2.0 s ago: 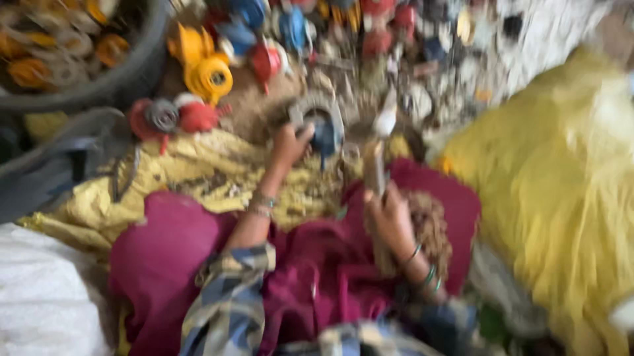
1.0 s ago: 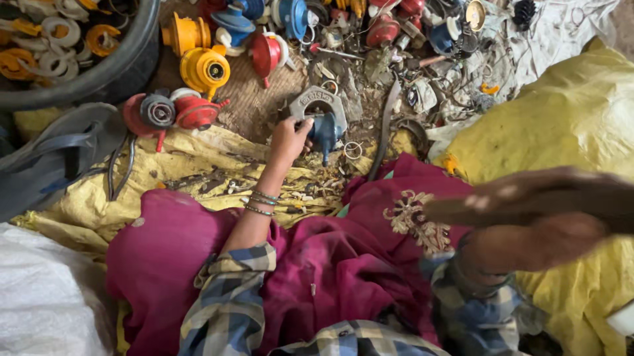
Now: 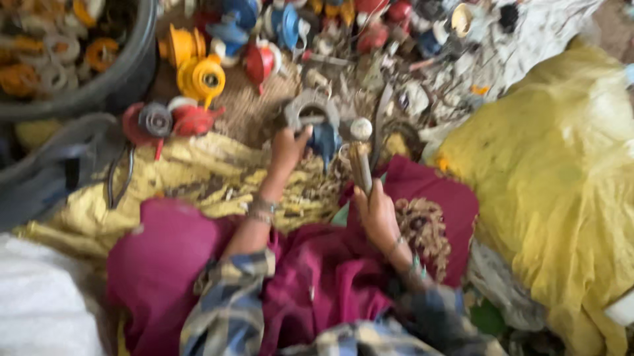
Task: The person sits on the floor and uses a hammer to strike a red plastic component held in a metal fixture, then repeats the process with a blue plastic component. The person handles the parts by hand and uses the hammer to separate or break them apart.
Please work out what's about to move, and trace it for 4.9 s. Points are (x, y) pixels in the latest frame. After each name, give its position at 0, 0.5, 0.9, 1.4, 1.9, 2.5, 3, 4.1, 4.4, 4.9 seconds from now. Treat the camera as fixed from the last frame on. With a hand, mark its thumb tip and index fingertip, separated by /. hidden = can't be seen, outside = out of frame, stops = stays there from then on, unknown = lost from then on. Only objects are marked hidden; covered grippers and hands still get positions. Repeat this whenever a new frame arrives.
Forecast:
wooden-handled hammer: (362, 168) (360, 174) (355, 176) (353, 176) (353, 172) (354, 171) (474, 170) (361, 172) (512, 159) (374, 171)
blue gas regulator: (323, 141) (317, 141) (312, 132) (313, 135) (311, 126) (323, 136) (322, 134) stops
left hand: (312, 125)/(305, 128) (303, 124)/(304, 125) (302, 133)/(295, 129) (298, 134)/(300, 148) (302, 131)/(297, 132) (313, 137)/(307, 140) (310, 136)/(304, 140) stops
right hand: (361, 189)/(373, 181) (359, 176)/(353, 188) (353, 181)/(349, 191) (350, 182)/(348, 190) (346, 183)/(348, 190) (349, 182)/(347, 187) (427, 203)/(434, 178) (360, 195)/(366, 193) (452, 205)/(425, 193) (376, 206)/(380, 204)

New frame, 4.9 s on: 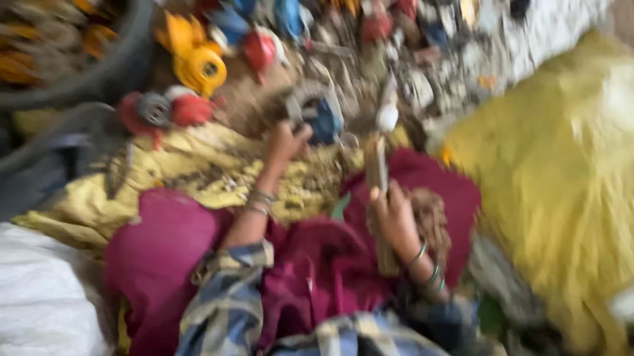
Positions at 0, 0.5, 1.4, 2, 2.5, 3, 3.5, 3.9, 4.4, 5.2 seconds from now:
wooden-handled hammer: (376, 163) (424, 164) (378, 164) (376, 159) (368, 172) (361, 176) (359, 178) (426, 148) (358, 167) (423, 145)
blue gas regulator: (322, 122) (323, 126) (315, 120) (317, 122) (305, 114) (315, 117) (314, 119) (316, 116) (314, 113) (323, 109)
left hand: (311, 127)/(304, 131) (312, 130)/(307, 133) (305, 117)/(294, 121) (302, 121)/(294, 131) (300, 125)/(286, 121) (304, 122)/(304, 123) (306, 122)/(302, 130) (307, 120)/(301, 114) (300, 110)/(297, 110) (323, 127)/(310, 98)
right hand: (378, 199)/(382, 197) (387, 191)/(396, 183) (370, 185)/(370, 186) (367, 182)/(371, 181) (370, 178)/(364, 187) (363, 180)/(358, 193) (356, 188)/(356, 191) (405, 186)/(399, 175) (355, 190)/(360, 189) (403, 180)/(401, 172)

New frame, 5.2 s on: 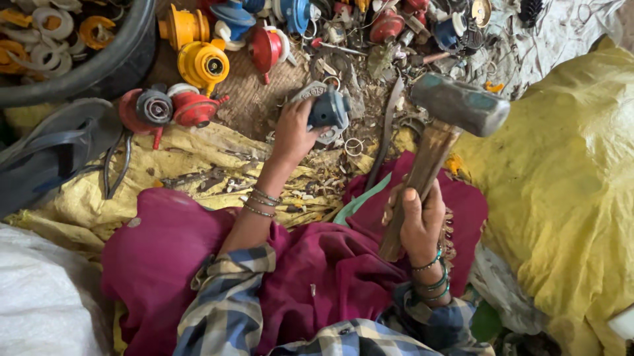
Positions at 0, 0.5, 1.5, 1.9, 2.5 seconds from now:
wooden-handled hammer: (433, 153) (435, 161) (396, 164) (484, 169) (399, 161)
blue gas regulator: (329, 110) (325, 122) (326, 131) (325, 128) (316, 122)
left hand: (328, 129)/(316, 99) (324, 140)/(325, 113) (308, 145)/(313, 129) (311, 145)/(311, 128) (309, 142)/(302, 128)
right hand: (411, 189)/(408, 180) (412, 196)/(410, 187) (378, 193)/(378, 193) (449, 206)/(442, 187) (393, 192)/(392, 188)

